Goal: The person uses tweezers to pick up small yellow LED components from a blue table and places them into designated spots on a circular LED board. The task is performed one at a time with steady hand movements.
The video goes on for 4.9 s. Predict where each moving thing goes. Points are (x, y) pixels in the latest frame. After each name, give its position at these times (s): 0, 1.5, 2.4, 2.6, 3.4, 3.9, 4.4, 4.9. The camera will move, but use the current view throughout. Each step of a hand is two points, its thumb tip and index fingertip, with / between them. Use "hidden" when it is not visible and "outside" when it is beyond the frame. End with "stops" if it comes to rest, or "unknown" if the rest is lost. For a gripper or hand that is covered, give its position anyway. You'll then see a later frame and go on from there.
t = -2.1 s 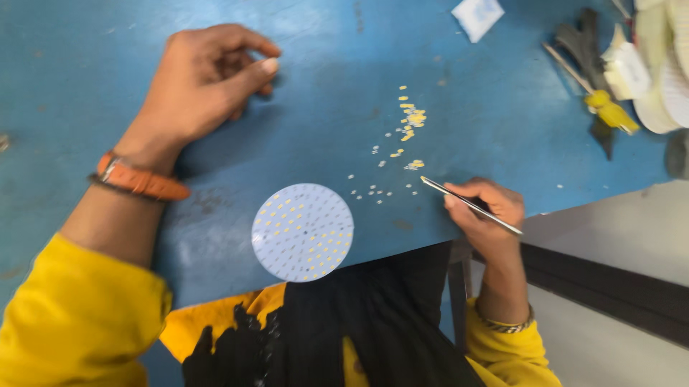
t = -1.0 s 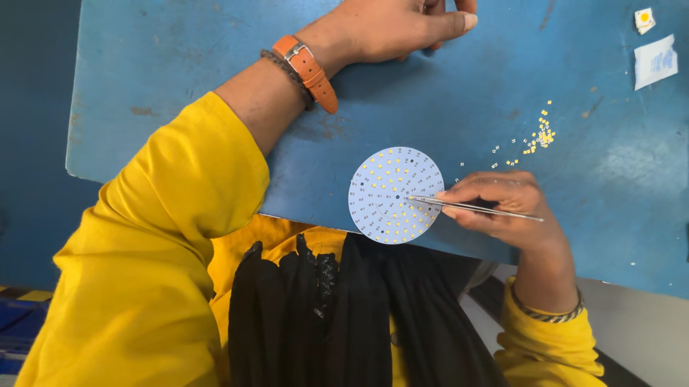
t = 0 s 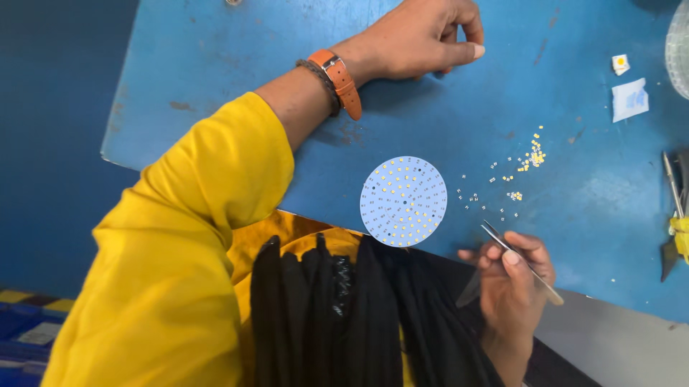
metal tweezers: (521, 262) (522, 239) (527, 178) (570, 246) (492, 249) (510, 253) (534, 239) (510, 194)
pile of small yellow LED chips: (533, 159) (533, 159) (525, 185) (507, 198) stops
left hand: (475, 51)/(468, 48) outside/(455, 8) (468, 82)/(453, 91) (472, 74)/(459, 88) (461, 115)/(458, 108) (460, 126)/(463, 112) (459, 104)/(454, 102) outside
right hand: (510, 253)/(509, 237) (523, 227)/(504, 213) (541, 169)/(523, 153) (564, 237)/(550, 212) (481, 226)/(491, 224) (504, 237)/(502, 233) (544, 244)/(531, 243) (508, 181)/(500, 183)

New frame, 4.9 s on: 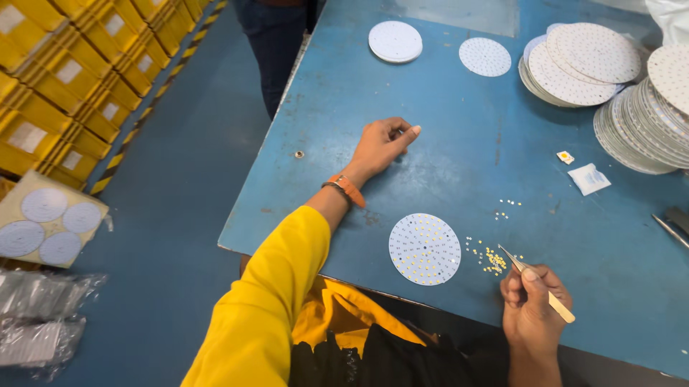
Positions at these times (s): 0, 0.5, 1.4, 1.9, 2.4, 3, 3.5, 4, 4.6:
metal tweezers: (537, 284) (532, 274) (509, 268) (503, 265) (491, 260) (496, 248) (497, 252) (496, 264) (499, 259)
left hand: (418, 130)/(411, 138) (418, 113)/(413, 119) (429, 137)/(423, 143) (432, 117)/(418, 132) (483, 228)/(481, 219) (510, 244)/(532, 258) (541, 337)/(603, 317) (507, 102)/(553, 116) (430, 53)/(500, 74)
right hand: (530, 271)/(524, 275) (524, 261)/(515, 266) (503, 261)/(496, 268) (495, 254)/(488, 257) (482, 251)/(476, 252) (486, 237)/(480, 243) (489, 241)/(483, 244) (487, 252)/(483, 255) (491, 248)/(483, 248)

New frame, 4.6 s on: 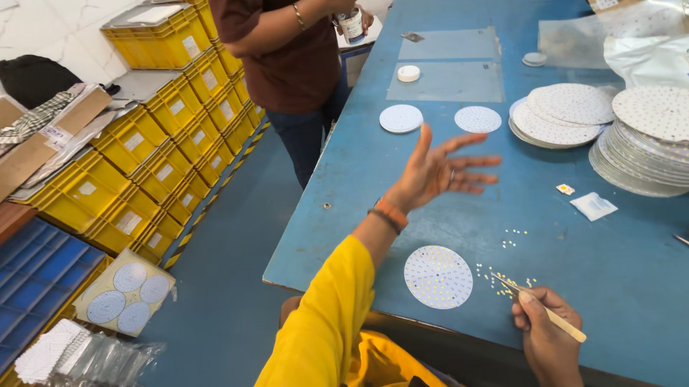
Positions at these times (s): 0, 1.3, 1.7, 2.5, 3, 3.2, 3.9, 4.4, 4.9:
metal tweezers: (538, 307) (570, 297) (602, 334) (549, 386) (527, 377) outside (570, 381) (519, 378) (575, 363)
round white LED board with yellow chips: (438, 277) (438, 277) (438, 277) (444, 283) (442, 301) stops
left hand: (422, 124)/(487, 133) (467, 186)/(485, 202) (476, 201)/(484, 215) (489, 234)/(482, 260) (467, 191)/(502, 211) (459, 191)/(489, 199) (475, 202)/(489, 220) (479, 204)/(488, 225) (473, 211)/(488, 219)
right hand: (526, 296)/(518, 297) (561, 281)/(558, 292) (596, 317)/(582, 324) (524, 369)/(535, 367) (503, 362)/(513, 356) (549, 378)/(552, 380) (552, 365)/(553, 369) (497, 363)/(507, 359) (553, 344)/(563, 339)

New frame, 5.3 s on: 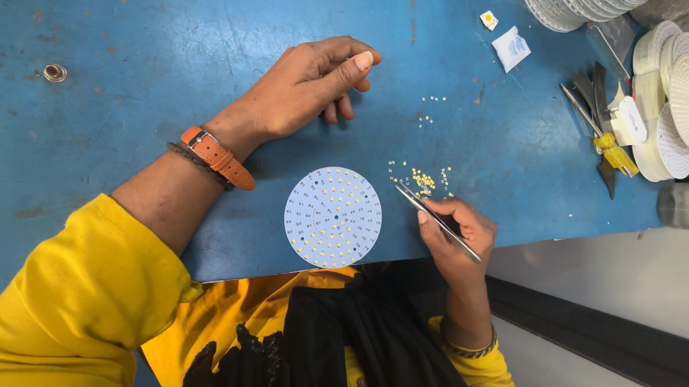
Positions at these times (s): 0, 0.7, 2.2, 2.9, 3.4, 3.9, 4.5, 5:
metal tweezers: (438, 223) (421, 243) (450, 196) (366, 224) (437, 216) (438, 218) (416, 251) (399, 278)
left hand: (365, 61)/(375, 61) (375, 57)/(379, 68) (372, 65)/(377, 70) (382, 67)/(383, 66) (371, 67)/(378, 69) (360, 72)/(369, 66) (365, 67)/(372, 67) (369, 69)/(373, 74)
right hand: (418, 210)/(427, 200) (398, 240)/(403, 229) (432, 188)/(435, 177) (346, 214)/(358, 205) (421, 196)/(428, 194) (422, 200)/(430, 194) (395, 238)/(402, 229) (381, 265)/(393, 261)

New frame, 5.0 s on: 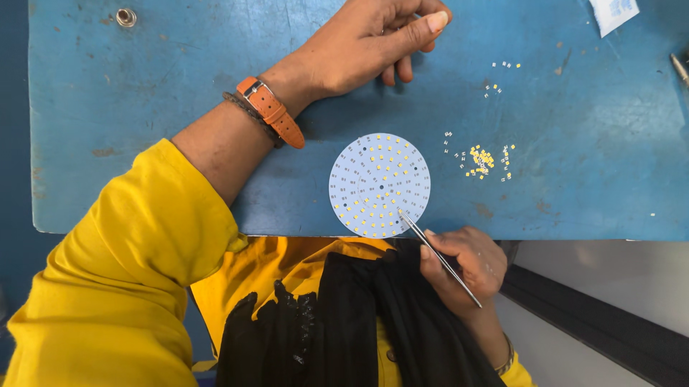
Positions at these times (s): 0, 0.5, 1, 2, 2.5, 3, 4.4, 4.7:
metal tweezers: (439, 258) (444, 258) (480, 235) (408, 205) (402, 196) (501, 204) (431, 213) (402, 201)
left hand: (438, 24)/(440, 33) (436, 22)/(438, 33) (429, 33)/(437, 25) (440, 32)/(447, 27) (441, 32)/(446, 26) (422, 39)/(430, 28) (437, 32)/(443, 26) (442, 32)/(447, 25)
right hand: (422, 243)/(436, 240) (427, 244)/(440, 236) (464, 220)/(477, 211) (390, 191)/(402, 183) (387, 184)/(400, 175) (486, 186)/(494, 180) (410, 194)/(422, 187) (383, 187)/(394, 178)

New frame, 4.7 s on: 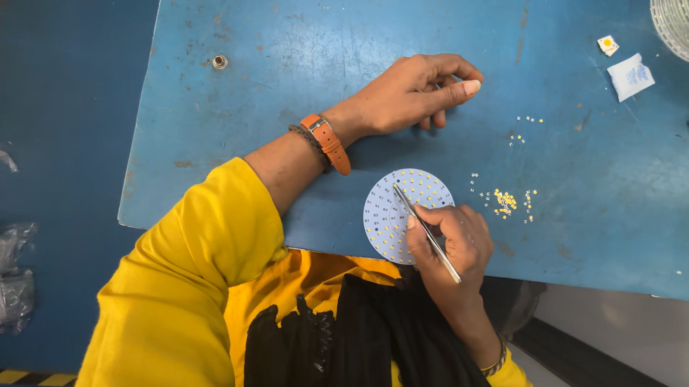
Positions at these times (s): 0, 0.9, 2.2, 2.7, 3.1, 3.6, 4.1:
metal tweezers: (426, 233) (517, 256) (508, 248) (503, 250) stops
left hand: (473, 89)/(477, 83) (450, 94)/(460, 85) (453, 97)/(460, 87) (455, 98)/(462, 87) (456, 100)/(463, 88) (460, 98)/(465, 87) (464, 98)/(468, 88)
right hand: (409, 219)/(420, 211) (499, 235)/(507, 228) (489, 231)/(502, 222) (485, 235)/(497, 224) (486, 234)/(497, 224) (486, 232)/(497, 224) (483, 238)/(495, 227)

